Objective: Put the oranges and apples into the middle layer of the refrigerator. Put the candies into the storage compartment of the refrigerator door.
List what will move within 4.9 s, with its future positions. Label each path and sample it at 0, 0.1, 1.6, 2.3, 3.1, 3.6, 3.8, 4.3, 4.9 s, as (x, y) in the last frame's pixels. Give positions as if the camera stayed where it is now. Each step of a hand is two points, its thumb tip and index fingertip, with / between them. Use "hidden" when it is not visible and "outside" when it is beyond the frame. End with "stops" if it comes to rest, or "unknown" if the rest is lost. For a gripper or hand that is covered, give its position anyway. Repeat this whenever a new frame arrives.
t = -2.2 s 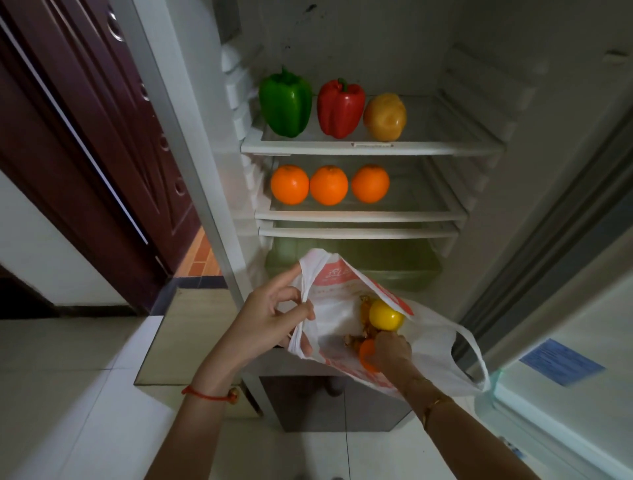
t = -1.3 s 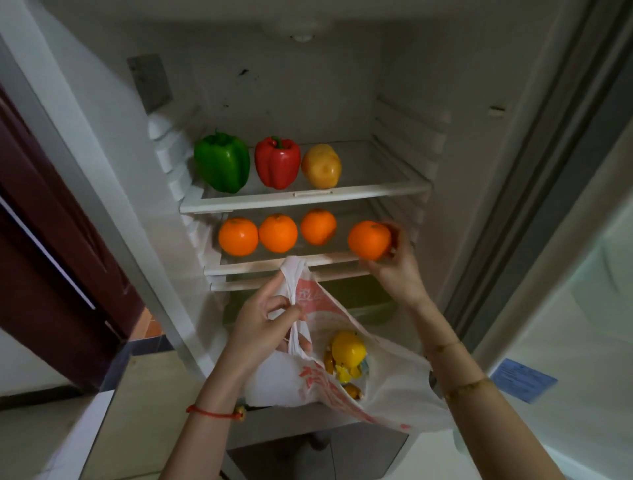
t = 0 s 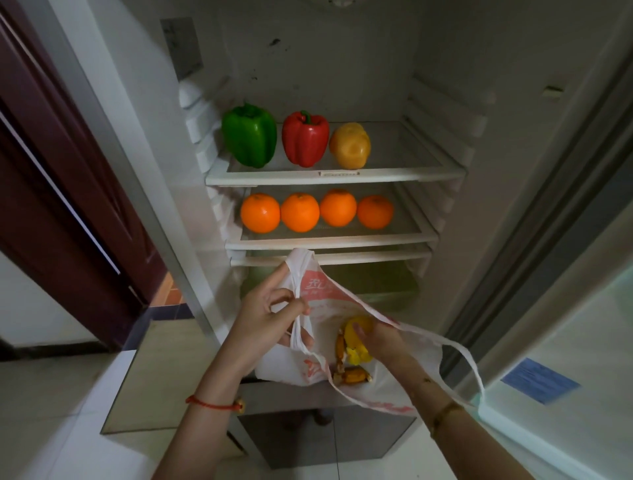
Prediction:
white plastic bag with red print: (346, 341) (347, 341) (353, 341) (344, 334) (354, 334) (358, 343) (353, 344) (382, 369) (382, 372)
yellow apple: (358, 335) (358, 333) (407, 210) stops
bunch of gold and yellow wrapped candies: (342, 349) (340, 348) (345, 338) (343, 343) (337, 336) (340, 334) (347, 337) (490, 374) (495, 421)
yellow and blue wrapped candies: hidden hidden (362, 340) (355, 352) hidden hidden hidden (378, 366) (384, 361)
gold wrapped candy: (353, 376) (352, 374) (357, 368) (352, 374) (330, 365) (332, 366) (346, 374) (371, 391) (376, 394)
left hand: (307, 298)/(304, 251) (308, 300)/(307, 253) (319, 281)/(318, 242) (308, 300)/(307, 252) (308, 307)/(304, 261) (315, 309)/(311, 262) (328, 307)/(324, 255) (375, 317)/(372, 263) (363, 321)/(360, 266)
right hand: (355, 325)/(364, 324) (351, 323)/(363, 319) (391, 218)/(428, 208) (351, 321)/(363, 343) (333, 340)/(347, 332) (330, 344)/(345, 342) (344, 339)/(352, 346) (491, 374)/(491, 378) (480, 422)/(498, 436)

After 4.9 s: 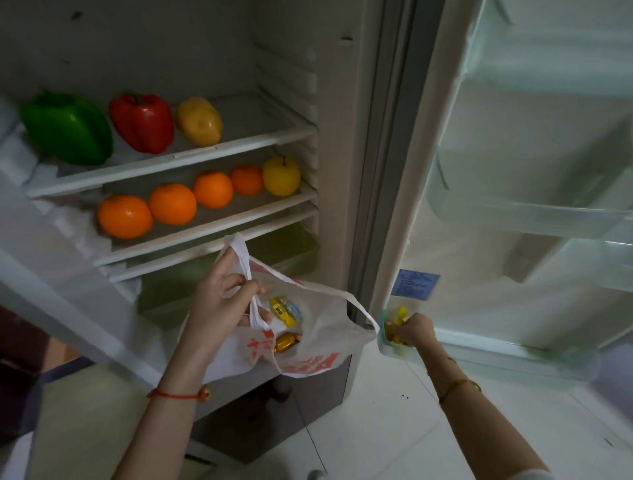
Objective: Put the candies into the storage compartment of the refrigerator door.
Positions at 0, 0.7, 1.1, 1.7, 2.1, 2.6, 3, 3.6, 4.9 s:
white plastic bag with red print: (287, 322) (284, 322) (256, 318) (252, 296) (249, 290) (265, 308) (283, 307) (299, 313) (268, 313)
yellow and blue wrapped candies: (286, 312) (279, 311) (266, 310) (276, 304) (267, 307) (273, 304) (346, 288) (405, 328) (408, 327)
gold wrapped candy: (286, 342) (280, 343) (269, 340) (245, 321) (241, 317) (262, 325) (282, 337) (291, 342) (273, 346)
left hand: (257, 284)/(241, 235) (245, 286)/(228, 237) (233, 286)/(221, 239) (216, 279)/(202, 235) (214, 273)/(199, 228) (235, 276)/(216, 230) (270, 273)/(254, 228) (276, 282)/(259, 235) (217, 311)/(212, 268)
right hand: (387, 332)/(402, 336) (388, 305)/(391, 321) (287, 313)/(287, 317) (279, 306)/(292, 299) (270, 310)/(279, 298) (268, 303)/(278, 313) (345, 283)/(341, 290) (400, 320)/(410, 339) (277, 334)/(278, 333)

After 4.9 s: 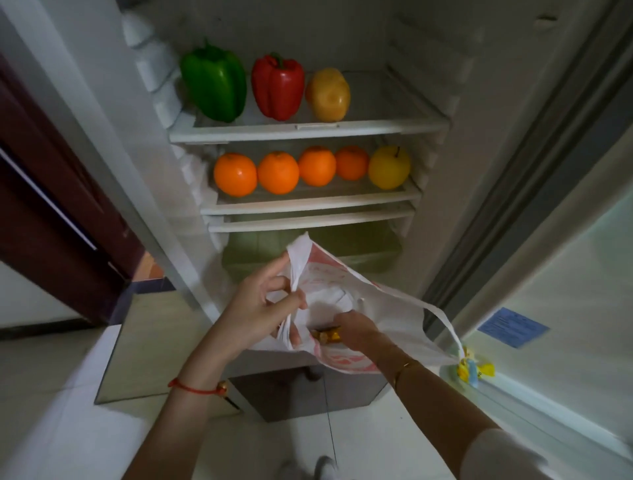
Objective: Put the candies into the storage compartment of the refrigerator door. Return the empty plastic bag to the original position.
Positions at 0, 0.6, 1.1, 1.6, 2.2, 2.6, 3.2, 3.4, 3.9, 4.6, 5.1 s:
white plastic bag with red print: (351, 312) (348, 316) (351, 315) (337, 315) (347, 317) (350, 318) (345, 316) (331, 311) (275, 348) (173, 433) (153, 346)
gold wrapped candy: (329, 336) (323, 337) (324, 339) (382, 312) (490, 372) (466, 366) hidden hidden hidden hidden hidden
left hand: (302, 293)/(307, 249) (295, 291)/(299, 246) (303, 290)/(302, 243) (351, 273)/(351, 228) (375, 279)/(365, 230) (370, 288)/(366, 235) (348, 291)/(351, 250) (314, 291)/(323, 261) (151, 360)/(150, 365) outside outside
right hand: (337, 326)/(337, 325) (316, 334)/(320, 336) (319, 339)/(322, 324) (372, 310)/(383, 303) (485, 360)/(498, 382) (463, 367)/(477, 373) (436, 337)/(448, 337) (420, 312)/(427, 318) (294, 315)/(307, 324) (113, 341)/(117, 355) (120, 277)/(127, 282)

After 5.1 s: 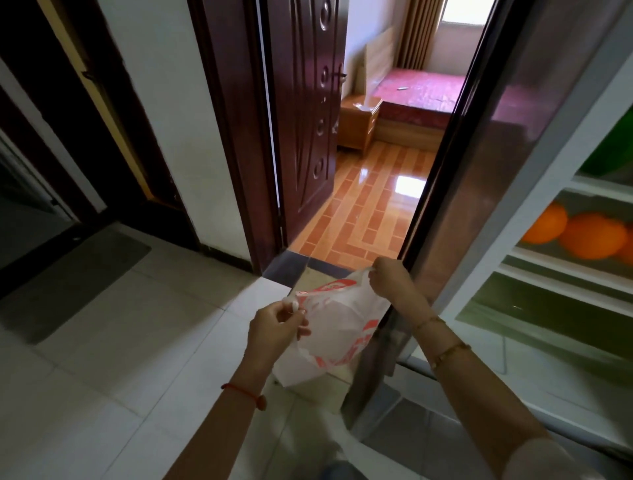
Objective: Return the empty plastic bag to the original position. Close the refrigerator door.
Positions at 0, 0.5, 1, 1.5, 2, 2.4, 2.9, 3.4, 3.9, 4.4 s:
white plastic bag with red print: (328, 327) (343, 303) (367, 310) (363, 316) (352, 336) stops
left hand: (303, 310)/(304, 310) (347, 299)/(352, 299) (365, 312)/(372, 310) (336, 299)/(338, 284) (335, 346)/(347, 321) (440, 475)/(462, 445) outside unknown
right hand: (376, 271)/(375, 276) (374, 278)/(385, 258) (380, 272)/(386, 263) (384, 296)/(395, 283) (428, 424)/(457, 401) outside unknown

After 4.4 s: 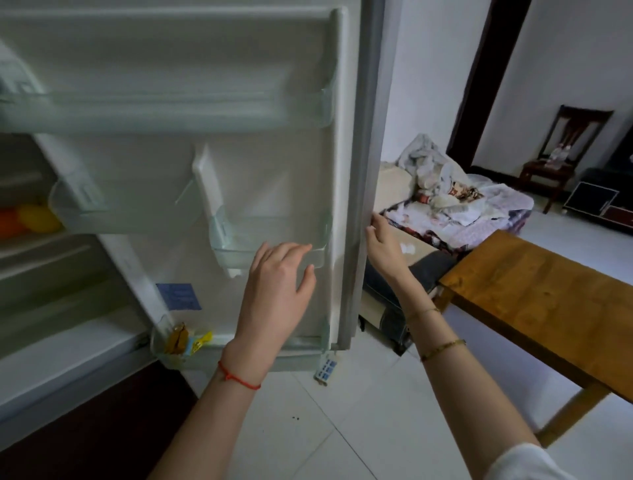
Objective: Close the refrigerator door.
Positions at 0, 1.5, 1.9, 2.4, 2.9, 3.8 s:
refrigerator door: (208, 158) (86, 295) outside outside outside outside
left hand: (306, 269)/(305, 252) outside outside outside outside outside
right hand: (368, 227)/(369, 216) outside/(170, 443) outside outside outside outside

